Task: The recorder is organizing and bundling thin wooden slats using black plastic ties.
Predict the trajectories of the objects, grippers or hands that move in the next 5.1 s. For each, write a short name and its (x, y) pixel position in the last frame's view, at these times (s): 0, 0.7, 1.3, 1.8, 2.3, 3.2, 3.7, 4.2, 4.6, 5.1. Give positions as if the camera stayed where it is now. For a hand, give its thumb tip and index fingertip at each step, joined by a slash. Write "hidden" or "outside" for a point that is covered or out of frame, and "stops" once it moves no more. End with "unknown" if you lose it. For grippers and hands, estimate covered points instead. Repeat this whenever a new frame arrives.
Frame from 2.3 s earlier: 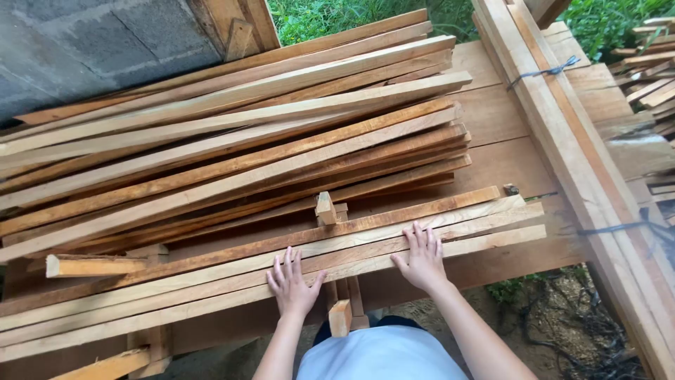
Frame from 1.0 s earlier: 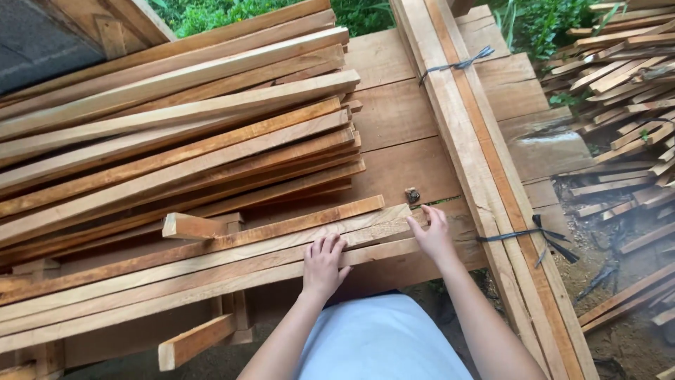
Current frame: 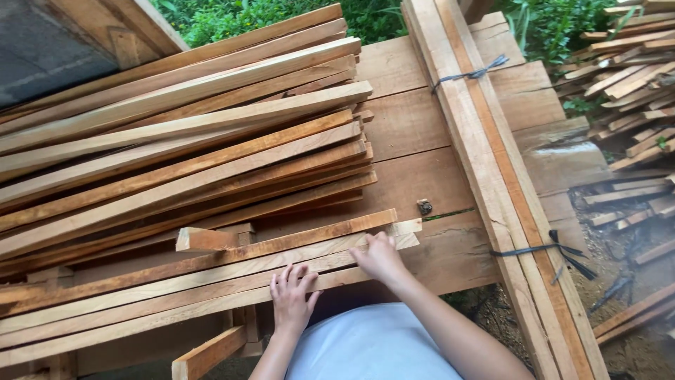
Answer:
pale cream wooden slat: (195, 280) (194, 281) (194, 281) (194, 281) (174, 284) stops
left hand: (319, 293)/(314, 276) (348, 287)/(343, 264) (344, 287)/(334, 260) (350, 286)/(328, 256) (342, 272)/(325, 251) (334, 294)/(314, 253) (332, 292)/(316, 253) (332, 286)/(317, 252) (339, 281)/(323, 250) (352, 277)/(339, 246)
right hand: (352, 249)/(368, 237) (414, 243)/(423, 238) (399, 239)/(398, 243) (415, 226)/(414, 224) (381, 221)/(392, 217) (364, 222)/(362, 224) (368, 219)/(367, 229) (363, 226)/(356, 221) (369, 227)/(361, 222) (423, 213)/(402, 219)

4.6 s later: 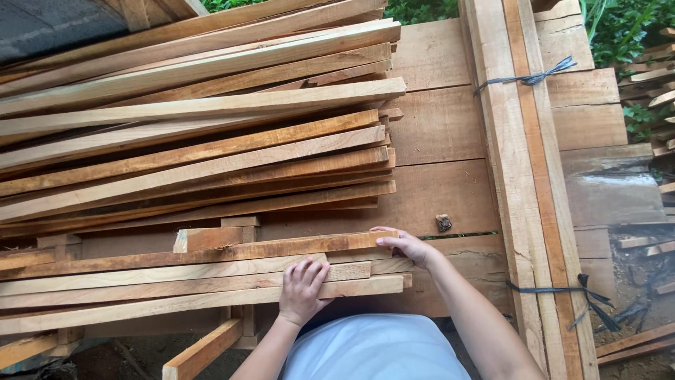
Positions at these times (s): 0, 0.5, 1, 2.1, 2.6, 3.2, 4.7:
left hand: (340, 293)/(327, 261) (354, 291)/(344, 259) (352, 300)/(351, 279) (241, 301)/(214, 308) (261, 286)/(223, 286) (359, 300)/(364, 275) (322, 304)/(311, 272)
right hand: (379, 242)/(371, 232) (441, 236)/(416, 235) (429, 261)/(425, 253) (383, 299)/(387, 279) (384, 297)/(388, 277) (404, 256)/(419, 241) (381, 232)/(383, 248)

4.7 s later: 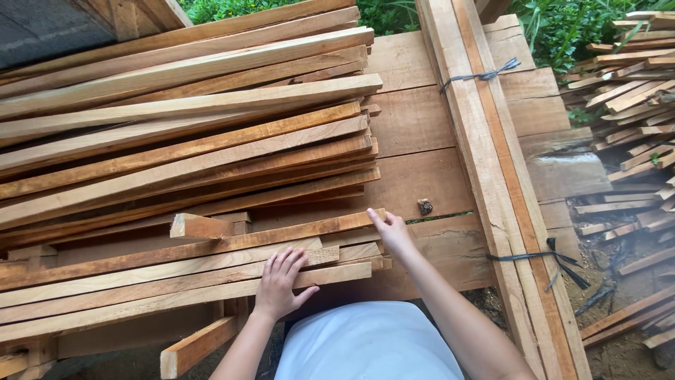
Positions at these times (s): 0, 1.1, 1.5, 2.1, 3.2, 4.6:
light tan wooden slat: (188, 297) (188, 297) (188, 297) (188, 297) (188, 297) (203, 292)
left hand: (318, 286)/(306, 254) (315, 283)/(316, 262) (332, 286)/(324, 256) (350, 285)/(350, 250) (348, 283)/(350, 262) (372, 278)/(377, 257)
right hand: (370, 211)/(373, 228) (400, 213)/(398, 216) (391, 225)/(395, 222) (400, 228)/(412, 209) (378, 245)/(377, 250) (388, 256)/(386, 261)

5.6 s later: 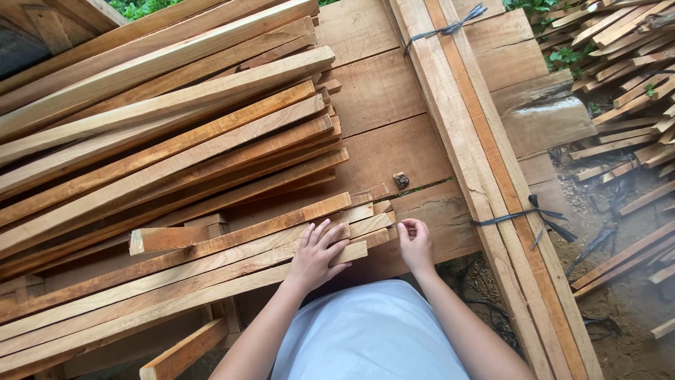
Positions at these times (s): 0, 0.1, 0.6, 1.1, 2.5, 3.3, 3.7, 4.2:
dark orange wooden slat: (177, 258) (177, 258) (177, 258) (177, 258) (195, 252) (189, 251) stops
left hand: (349, 265)/(347, 243) (346, 266)/(344, 245) (343, 267)/(341, 244) (350, 260)/(342, 235) (369, 206)/(361, 194) (346, 214)/(337, 189) (365, 273)/(351, 226) (353, 264)/(353, 243)
right hand: (399, 227)/(403, 224) (388, 233)/(391, 231) (375, 236)/(388, 230) (362, 252)/(375, 223) (372, 186)/(368, 189) (377, 208)/(388, 204) (368, 213)/(375, 205) (361, 213)/(370, 207)

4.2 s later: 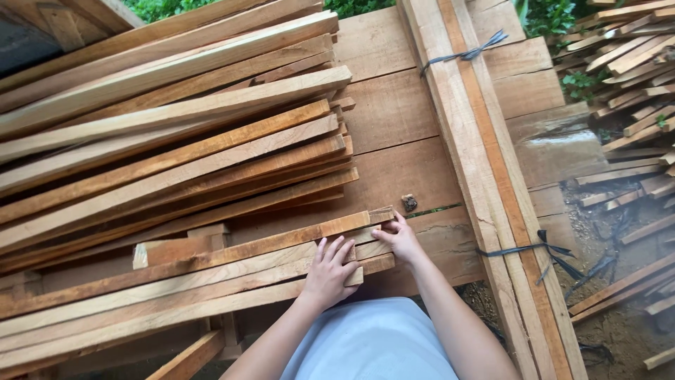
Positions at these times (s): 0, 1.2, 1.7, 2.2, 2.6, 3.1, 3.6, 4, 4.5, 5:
dark orange wooden slat: (186, 265) (186, 265) (186, 265) (186, 265) (186, 265) (186, 265) (186, 265) (186, 265) (190, 263) (204, 261)
light tan wooden slat: (184, 313) (184, 313) (184, 313) (191, 311) (186, 312) (198, 307) stops
left hand: (355, 286)/(357, 264) (362, 286)/(362, 257) (366, 286)/(365, 254) (373, 275)/(368, 256) (375, 272)/(373, 257) (394, 269)/(391, 255) (362, 287)/(352, 251) (347, 265)/(341, 249) (322, 238)/(313, 223) (331, 232)/(328, 219)
right hand: (367, 234)/(375, 227) (392, 248)/(389, 237) (405, 250)/(402, 236) (388, 202)/(383, 197) (387, 203)/(382, 196) (394, 215)/(394, 203) (387, 218)/(393, 202) (388, 220)/(393, 209) (390, 199)/(382, 200) (388, 204)/(391, 194)

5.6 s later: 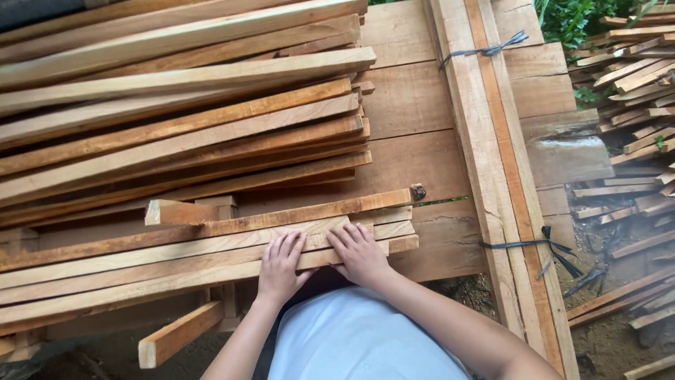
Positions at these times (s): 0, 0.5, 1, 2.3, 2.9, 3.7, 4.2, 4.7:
pale cream wooden slat: (176, 250) (176, 250) (178, 250) (194, 251) (198, 252) (205, 249) stops
pinkish tan wooden slat: (187, 264) (187, 264) (187, 264) (187, 264) (185, 269) (191, 267) (200, 268) (209, 265)
light tan wooden slat: (195, 278) (195, 278) (195, 278) (195, 278) (195, 278) (194, 283) (206, 282) (210, 282)
left hand: (315, 270)/(304, 236) (312, 273)/(302, 239) (325, 273)/(302, 239) (300, 280)/(290, 232) (301, 275)/(303, 241) (307, 277)/(310, 231) (339, 269)/(344, 233) (369, 272)/(371, 240)
right hand: (333, 266)/(328, 232) (331, 273)/(333, 232) (322, 274)/(333, 235) (334, 277)/(325, 230) (336, 272)/(324, 237) (336, 273)/(327, 234) (370, 268)/(359, 232) (382, 258)/(388, 222)

